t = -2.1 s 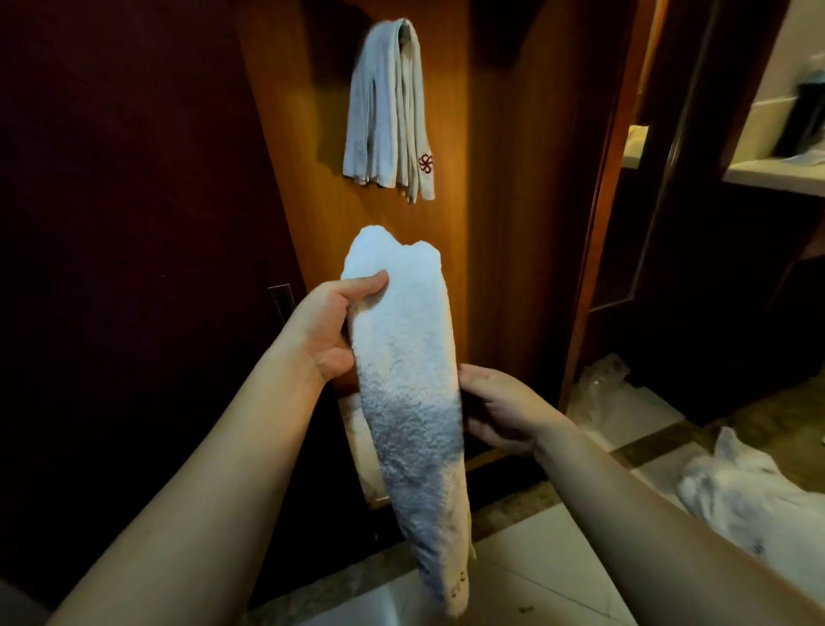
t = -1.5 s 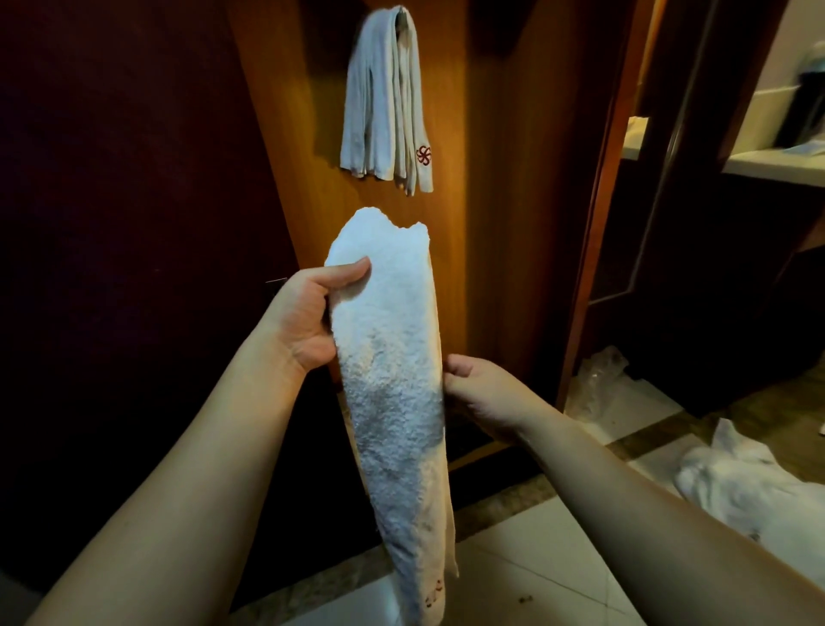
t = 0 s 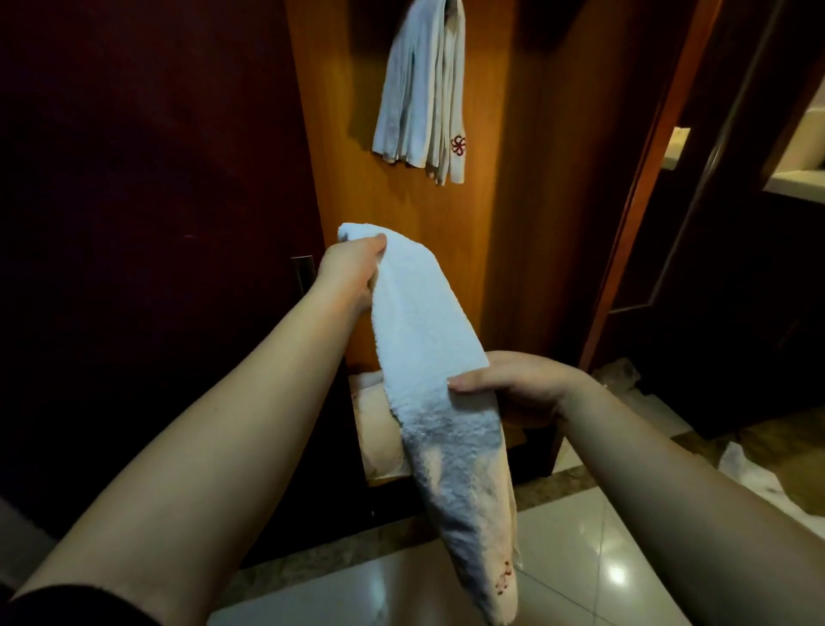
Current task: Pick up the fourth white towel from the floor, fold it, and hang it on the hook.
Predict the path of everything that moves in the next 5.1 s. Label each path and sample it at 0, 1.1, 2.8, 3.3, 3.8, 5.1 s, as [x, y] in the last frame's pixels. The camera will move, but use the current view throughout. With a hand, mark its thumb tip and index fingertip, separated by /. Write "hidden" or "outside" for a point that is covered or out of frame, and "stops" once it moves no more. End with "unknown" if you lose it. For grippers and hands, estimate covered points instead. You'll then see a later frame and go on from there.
white towel with red flower emblem: [436, 361] [488, 257] [528, 188] [522, 188] [502, 221] [543, 228]
left hand: [388, 238]/[368, 248] [435, 407]/[436, 379] [386, 357]/[386, 339] [349, 323]/[349, 309] [322, 303]/[317, 291] [407, 362]/[413, 361]
right hand: [441, 391]/[425, 388] [525, 173]/[502, 179] [592, 111]/[579, 137] [619, 106]/[607, 129] [619, 166]/[601, 171] [602, 179]/[566, 182]

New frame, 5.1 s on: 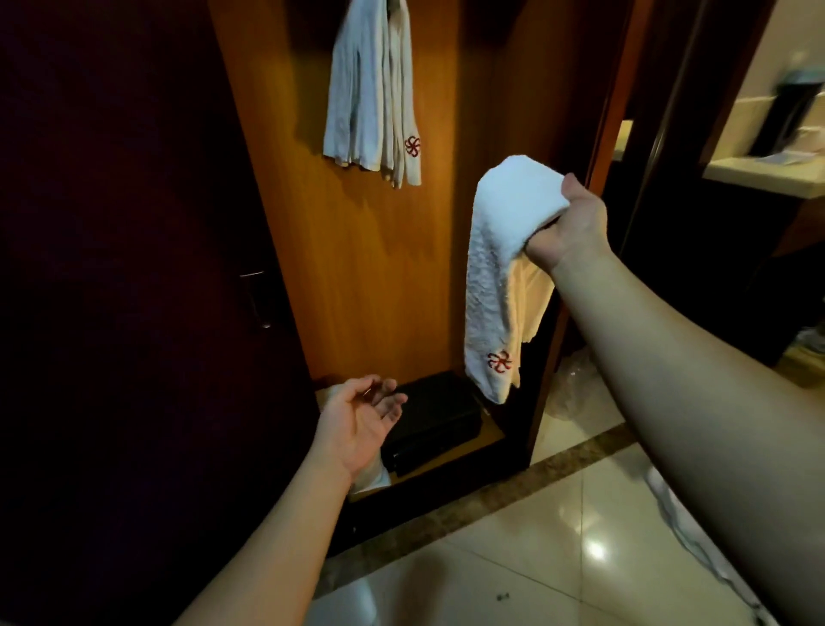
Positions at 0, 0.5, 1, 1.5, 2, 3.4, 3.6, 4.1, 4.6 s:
white towel with red flower emblem: [505, 232] [467, 170] [451, 129] [459, 70] outside outside outside [347, 17] [351, 40]
left hand: [374, 383]/[382, 381] [489, 237]/[495, 254] [388, 181]/[398, 176] [390, 90]/[398, 101] outside outside [311, 2]/[341, 20] [321, 67]/[336, 75] [341, 108]/[355, 122]
right hand: [561, 179]/[526, 183] [528, 115]/[493, 135] [515, 130]/[513, 147] [501, 82]/[488, 105] outside outside [416, 2]/[389, 21] [416, 62]/[404, 68] [414, 107]/[407, 125]

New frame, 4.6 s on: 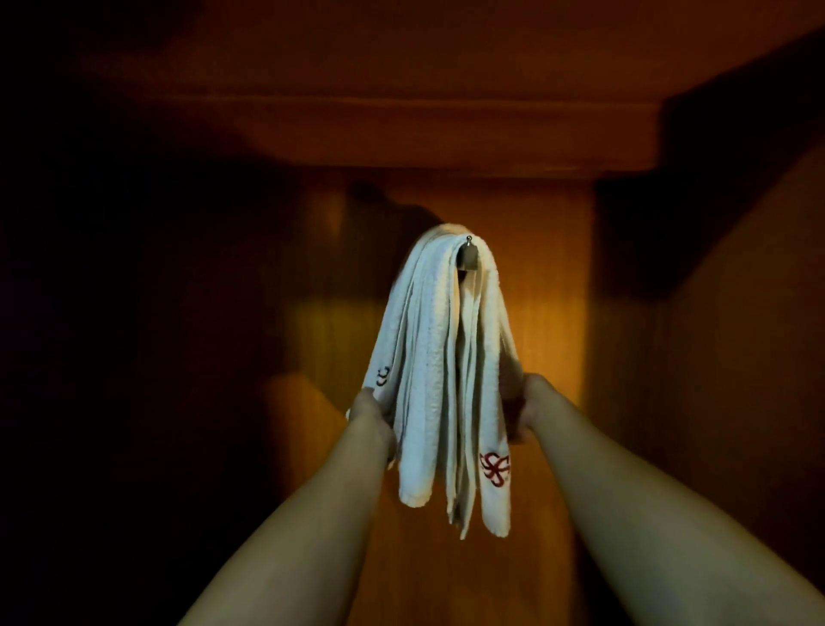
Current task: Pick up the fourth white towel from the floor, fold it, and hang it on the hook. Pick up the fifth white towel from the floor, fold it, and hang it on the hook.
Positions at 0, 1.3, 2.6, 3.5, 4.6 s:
white towel with red flower emblem: [400, 303] [386, 367] stops
left hand: [381, 382]/[403, 401] outside unknown
right hand: [509, 379]/[497, 400] outside unknown

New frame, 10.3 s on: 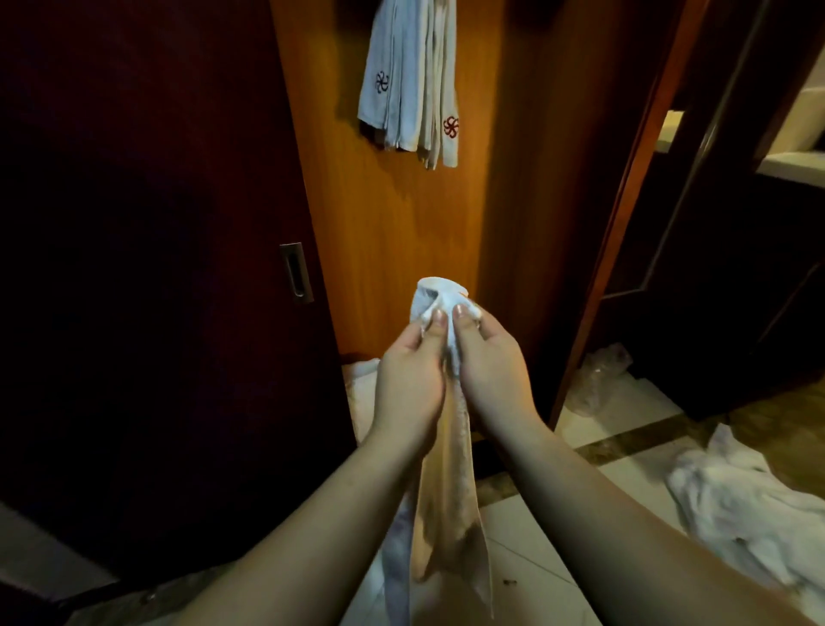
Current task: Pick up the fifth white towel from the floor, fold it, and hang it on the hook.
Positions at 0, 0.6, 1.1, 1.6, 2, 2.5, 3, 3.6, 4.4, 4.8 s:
white terry towel: [446, 465] [445, 462] [442, 476] [450, 459] [459, 401] [437, 406] [414, 409] [458, 408] [460, 416] [432, 432]
left hand: [442, 318]/[462, 316] [446, 322]/[470, 323] [436, 317]/[464, 333] [452, 307]/[454, 320] [385, 325]/[368, 324] [361, 266]/[368, 209] [329, 248]/[347, 248] [361, 297]/[331, 288] [371, 291]/[383, 290] [390, 297]/[405, 294]
right hand: [462, 308]/[438, 307] [439, 331]/[446, 289] [442, 347]/[437, 303] [460, 321]/[436, 304] [477, 289]/[455, 282] [508, 260]/[487, 251] [498, 261]/[480, 258] [514, 253]/[489, 245] [543, 279]/[526, 268] [540, 327]/[496, 313]

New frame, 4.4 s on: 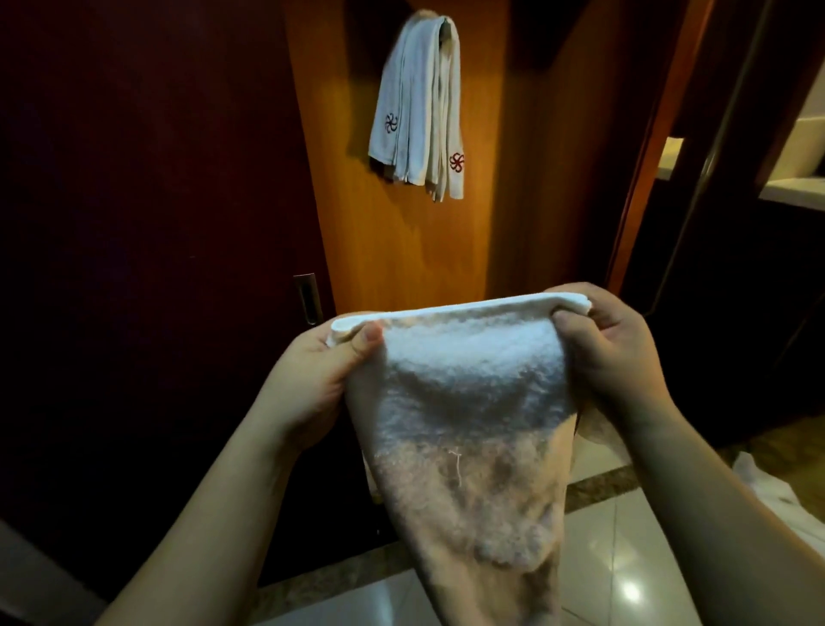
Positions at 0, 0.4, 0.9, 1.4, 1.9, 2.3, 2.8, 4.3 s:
white terry towel: [470, 445] [444, 462] [476, 469] [482, 457] [473, 458] [489, 443] [467, 440] [428, 400]
left hand: [384, 325]/[395, 322] [403, 332]/[416, 328] [400, 350]/[391, 330] [489, 315]/[498, 295] [479, 338]/[480, 316] [479, 316]/[462, 286] [464, 303]/[459, 292] [418, 233]/[425, 243]
right hand: [547, 312]/[530, 303] [545, 360]/[503, 345] [571, 328]/[523, 350] [513, 319]/[478, 334] [495, 326]/[456, 326] [481, 299]/[460, 289] [485, 318]/[465, 292] [487, 375]/[460, 393]

